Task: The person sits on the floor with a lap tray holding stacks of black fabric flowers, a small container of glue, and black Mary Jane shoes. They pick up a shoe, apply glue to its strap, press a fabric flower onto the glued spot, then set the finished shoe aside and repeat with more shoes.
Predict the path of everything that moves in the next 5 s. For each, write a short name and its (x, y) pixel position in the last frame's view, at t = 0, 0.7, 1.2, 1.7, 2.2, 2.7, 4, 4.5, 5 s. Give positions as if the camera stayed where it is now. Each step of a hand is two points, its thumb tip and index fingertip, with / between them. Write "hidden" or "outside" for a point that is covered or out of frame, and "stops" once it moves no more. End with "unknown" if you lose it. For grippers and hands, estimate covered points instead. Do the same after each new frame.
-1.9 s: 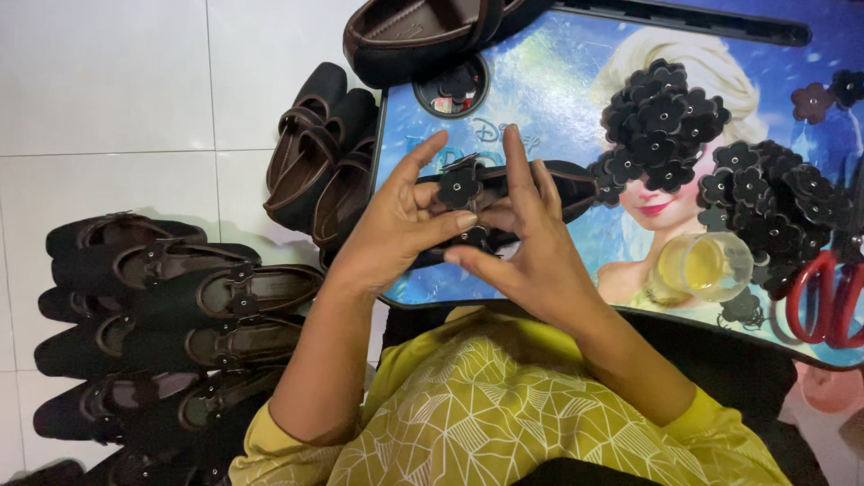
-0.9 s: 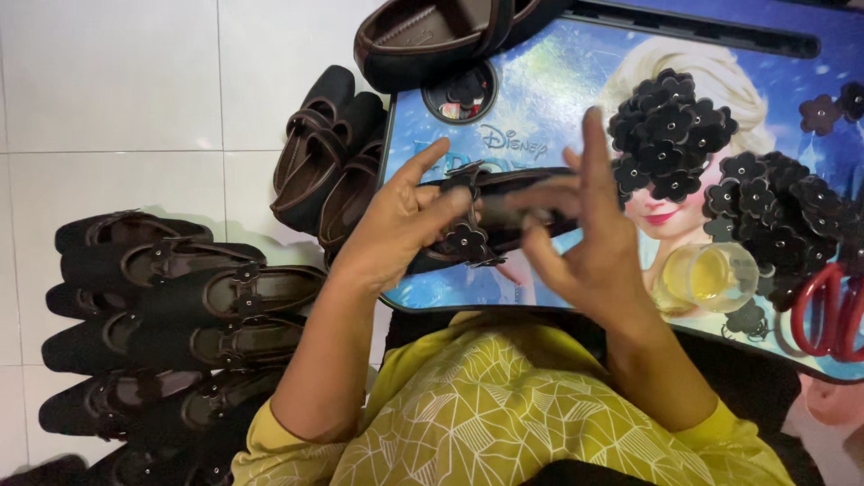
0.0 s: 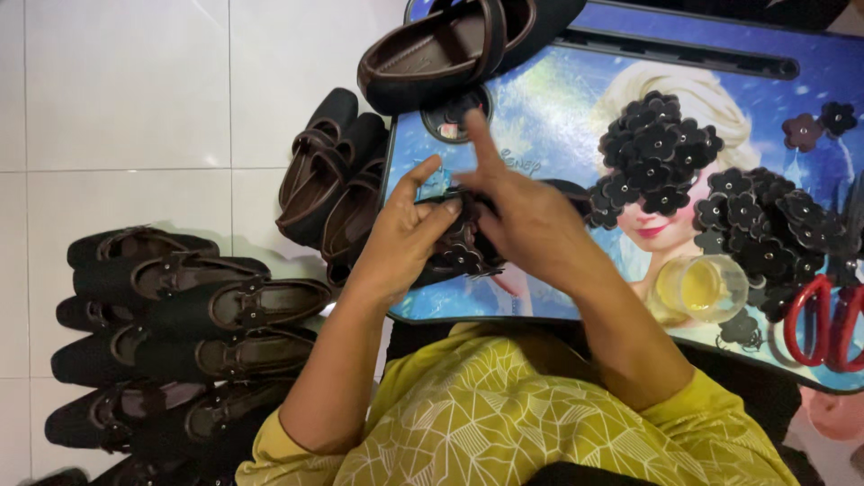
black Mary Jane shoe: (475, 235) (400, 216) (139, 179) (173, 181) (137, 167) (154, 201) stops
left hand: (454, 205)/(435, 157) (251, 265)/(245, 250) outside (212, 185)/(142, 163) (174, 144)/(146, 143) (304, 93)/(266, 41) (647, 214)/(659, 178) (653, 218)/(660, 168) (669, 216)/(673, 176)
right hand: (475, 214)/(475, 113) (470, 220)/(503, 137) (495, 217)/(568, 147) (506, 236)/(557, 182) (468, 244)/(503, 200) (602, 261)/(617, 234) (681, 339)/(723, 316) (674, 362)/(713, 352) (801, 389)/(756, 349)

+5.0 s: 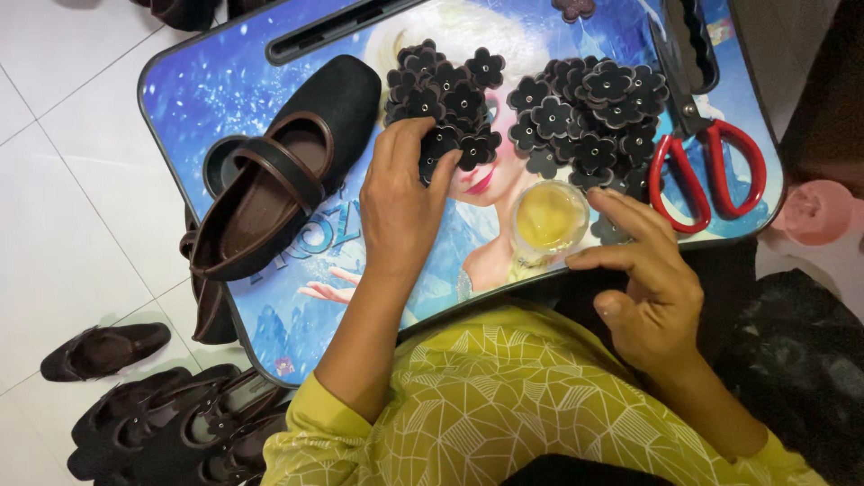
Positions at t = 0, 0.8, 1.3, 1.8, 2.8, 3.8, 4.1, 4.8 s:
black Mary Jane shoe: (286, 167) (286, 167) (286, 167) (286, 167) (286, 167) (286, 167) (327, 210) (304, 220)
black fabric flower: (437, 143) (505, 250) (502, 268) (498, 272) (492, 276) (349, 254) (296, 282) (277, 288)
left hand: (456, 157)/(427, 120) (483, 264)/(470, 209) (474, 268)/(455, 202) (470, 269)/(451, 205) (463, 271)/(443, 210) (303, 223)/(280, 208) (310, 286)/(296, 263) (318, 324)/(285, 277)
right hand: (597, 296)/(579, 255) (552, 287)/(528, 269) (529, 294)/(506, 276) (523, 302)/(499, 283) (515, 312)/(488, 293) (375, 256)/(369, 179) (329, 277)/(285, 203) (302, 284)/(251, 203)

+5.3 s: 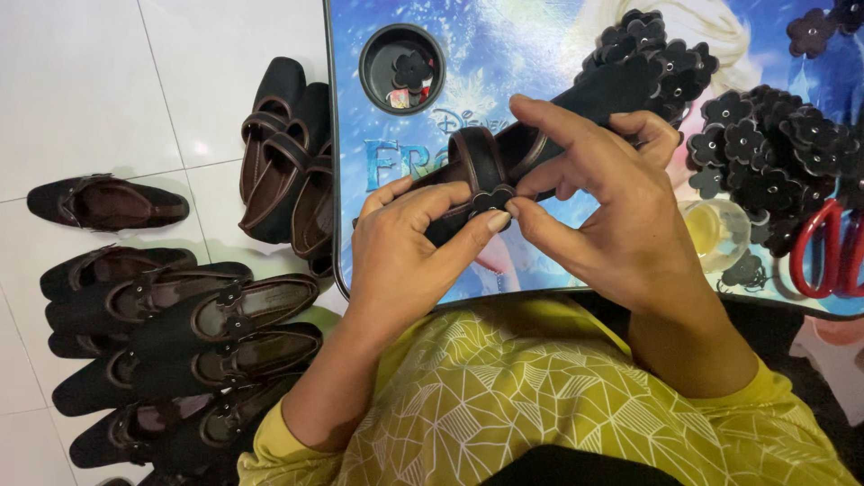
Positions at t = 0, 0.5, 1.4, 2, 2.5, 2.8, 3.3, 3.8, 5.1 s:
black Mary Jane shoe: (508, 154) (509, 156) (523, 177) (524, 206) (547, 220) (507, 210) (480, 84) (465, 103) (465, 103)
black fabric flower: (491, 204) (492, 200) (532, 217) (550, 254) hidden hidden hidden hidden hidden
black fabric flower: hidden hidden hidden hidden hidden hidden (616, 169) (624, 172) (656, 270)
left hand: (501, 222)/(480, 204) (494, 210)/(480, 204) (543, 214)/(509, 227) (562, 255)/(532, 257) (537, 257)/(547, 227) (512, 204)/(534, 189) (494, 133)/(455, 75) (633, 202)/(647, 168) (658, 267)/(667, 240)
right hand: (515, 213)/(521, 106) (512, 209)/(527, 107) (554, 228)/(598, 140) (578, 268)/(603, 193) (689, 298)/(734, 254) (717, 309)/(757, 279) (670, 294)/(720, 261) (670, 286)/(711, 258) (709, 302)/(704, 277)

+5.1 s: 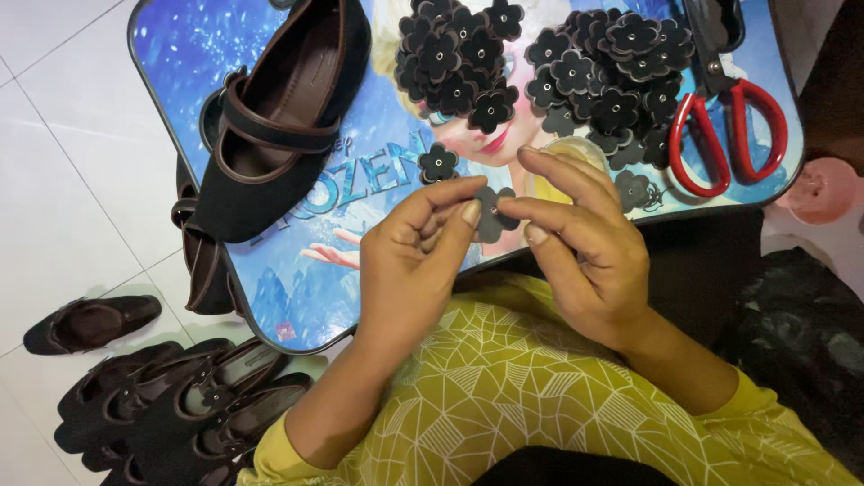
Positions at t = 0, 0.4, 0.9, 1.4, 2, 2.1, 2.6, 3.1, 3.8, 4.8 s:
black Mary Jane shoe: (281, 113) (281, 113) (281, 113) (281, 113) (281, 113) (281, 113) (281, 113) (281, 113) (278, 105) (299, 248)
black fabric flower: (493, 213) (482, 219) (474, 217) (478, 225) (496, 228) (497, 230) (490, 228) (484, 236) (438, 216) (313, 268)
left hand: (471, 211)/(479, 182) (457, 213)/(447, 160) (451, 209)/(441, 160) (459, 219)/(448, 174) (476, 225)/(464, 173) (478, 224)/(465, 173) (466, 222)/(452, 165) (458, 229)/(444, 169) (321, 160)/(280, 147) (324, 303)/(302, 272)
right hand: (531, 228)/(508, 206) (529, 245)/(497, 225) (572, 222)/(548, 200) (549, 231)/(582, 211) (541, 268)/(527, 231) (535, 255)/(512, 222) (528, 255)/(497, 222) (536, 240)/(522, 217) (462, 219)/(463, 146) (323, 264)/(271, 199)

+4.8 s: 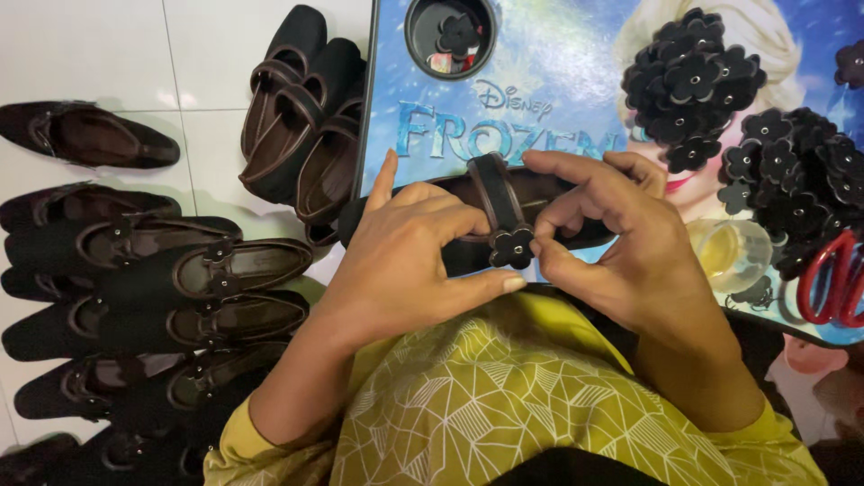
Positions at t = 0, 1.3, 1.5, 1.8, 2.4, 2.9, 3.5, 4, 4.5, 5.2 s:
black Mary Jane shoe: (493, 216) (489, 222) (493, 221) (488, 185) (470, 194) (477, 158) stops
black fabric flower: (512, 247) (509, 253) (515, 264) (507, 237) (490, 240) (495, 203) (509, 214) stops
black fabric flower: (616, 193) (616, 193) (616, 193) (616, 193) (616, 193) (616, 193) (616, 193) (634, 200) (664, 291) (649, 293)
left hand: (512, 287)/(484, 241) (511, 276)/(485, 257) (512, 277)/(489, 265) (516, 250)/(485, 225) (497, 240)/(474, 226) (514, 201)/(486, 196) (630, 242)/(652, 221) (652, 212)/(652, 196) (670, 298)/(679, 231) (647, 295)/(648, 205)
right hand: (537, 251)/(532, 164) (529, 262)/(531, 190) (545, 278)/(568, 196) (597, 287)/(645, 215) (729, 294)/(812, 260) (677, 299)/(725, 277) (702, 322)/(744, 313) (794, 384)/(786, 351) (726, 327)/(728, 305) (697, 325)/(707, 301)

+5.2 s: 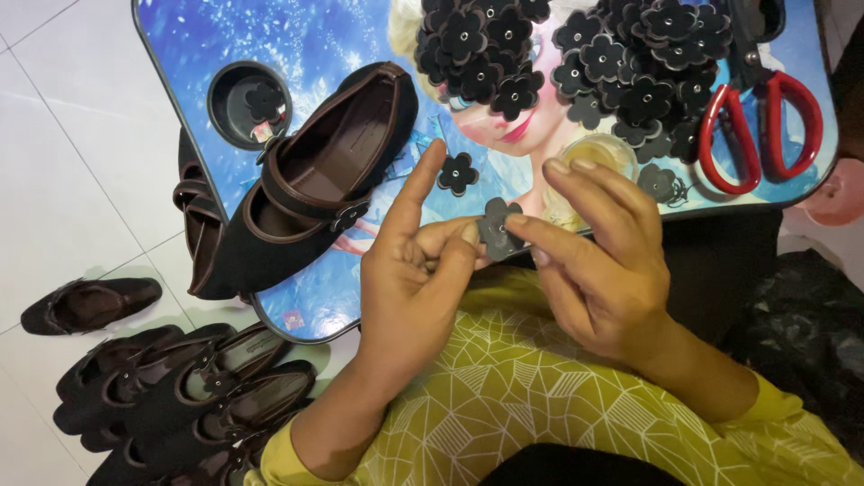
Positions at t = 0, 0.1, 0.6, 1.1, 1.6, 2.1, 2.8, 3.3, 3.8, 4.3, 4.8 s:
black Mary Jane shoe: (306, 181) (306, 181) (306, 181) (306, 181) (316, 164) (306, 190) (309, 186) (311, 187) (316, 194) (318, 199) (309, 213)
black fabric flower: (348, 216) (348, 216) (348, 216) (348, 216) (338, 222) (326, 228) (323, 211) (325, 213) (329, 236) (337, 245) (335, 254)
black fabric flower: (501, 228) (496, 225) (489, 224) (455, 256) (334, 188) (317, 191) (296, 166) (297, 166) (316, 201) (317, 218) (315, 228)
left hand: (467, 238)/(431, 152) (463, 237)/(425, 150) (452, 241)/(415, 156) (415, 259)/(392, 177) (268, 209)/(199, 165) (189, 173)/(192, 112) (208, 151)/(182, 83) (254, 180)/(177, 86) (274, 214)/(193, 118) (296, 236)/(213, 146) (294, 234)/(221, 150)
right hand: (542, 242)/(519, 218) (534, 259)/(511, 233) (515, 271)/(486, 244) (470, 244)/(457, 227) (332, 185)/(291, 103) (302, 182)/(250, 95) (273, 155)/(237, 80) (268, 157)/(235, 84) (300, 202)/(265, 118) (307, 223)/(276, 140) (320, 223)/(291, 145)

